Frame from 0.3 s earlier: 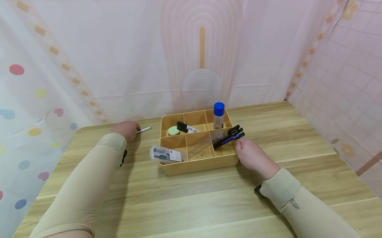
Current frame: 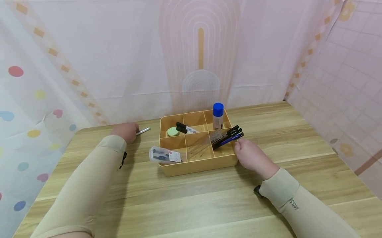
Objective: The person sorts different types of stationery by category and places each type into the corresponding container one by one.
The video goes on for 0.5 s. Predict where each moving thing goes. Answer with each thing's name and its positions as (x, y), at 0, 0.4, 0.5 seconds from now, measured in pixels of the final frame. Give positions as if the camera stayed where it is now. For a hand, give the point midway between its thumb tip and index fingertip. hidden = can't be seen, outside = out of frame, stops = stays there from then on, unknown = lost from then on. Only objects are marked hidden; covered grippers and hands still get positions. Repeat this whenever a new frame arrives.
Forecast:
white pen with green tip: (143, 132) (141, 122) hidden

